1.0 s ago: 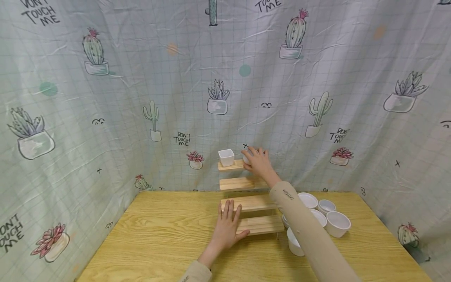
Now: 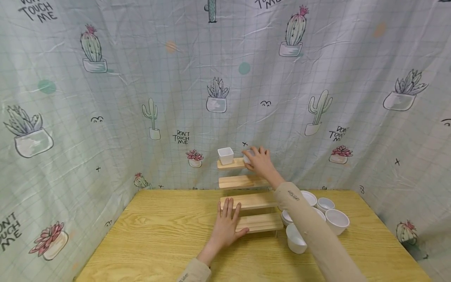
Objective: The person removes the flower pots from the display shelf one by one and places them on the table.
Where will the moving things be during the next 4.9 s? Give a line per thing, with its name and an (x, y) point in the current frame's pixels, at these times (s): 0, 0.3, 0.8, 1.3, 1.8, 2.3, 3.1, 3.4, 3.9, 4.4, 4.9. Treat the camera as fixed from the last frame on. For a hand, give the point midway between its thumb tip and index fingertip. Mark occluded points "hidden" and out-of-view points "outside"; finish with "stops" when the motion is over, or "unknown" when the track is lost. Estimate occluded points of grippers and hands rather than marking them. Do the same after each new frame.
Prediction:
round white ribbed flower pot: (249, 157) (250, 158) (249, 161) (249, 166) (252, 175) (261, 186) (279, 206) (287, 213) (301, 223) (317, 231) (327, 238)
right hand: (242, 158) (242, 160) (241, 162) (240, 168) (242, 178) (251, 189) (267, 208) (276, 214) (290, 223) (307, 232) (316, 237)

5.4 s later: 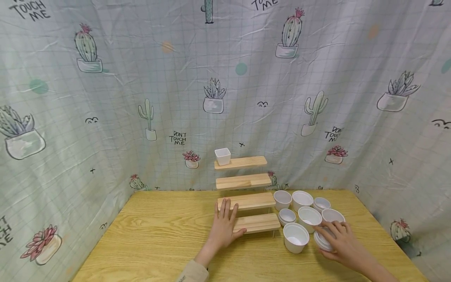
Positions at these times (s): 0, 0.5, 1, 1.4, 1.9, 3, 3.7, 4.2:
right hand: (315, 239) (312, 244) (310, 246) (310, 247) (310, 246) (301, 226) (282, 212) (271, 201)

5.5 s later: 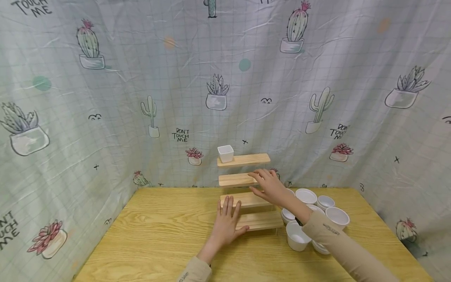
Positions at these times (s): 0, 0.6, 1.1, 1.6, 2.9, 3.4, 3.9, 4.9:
square white flower pot: (225, 154) (225, 154) (225, 154) (225, 154) (224, 155) (225, 156) (227, 158) (240, 168)
right hand: (247, 182) (240, 173) (226, 162) (220, 154) (217, 154) (219, 156) (220, 158) (233, 169)

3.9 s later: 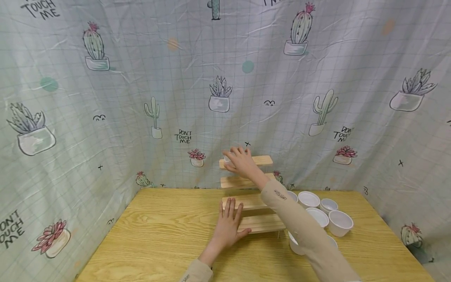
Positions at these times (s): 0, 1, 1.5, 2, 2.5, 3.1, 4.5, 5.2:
square white flower pot: (229, 159) (242, 170) (256, 181) (269, 189) (284, 200) (306, 210) (349, 229) (353, 239)
right hand: (222, 159) (235, 170) (247, 182) (259, 189) (272, 201) (295, 210) (339, 230) (343, 239)

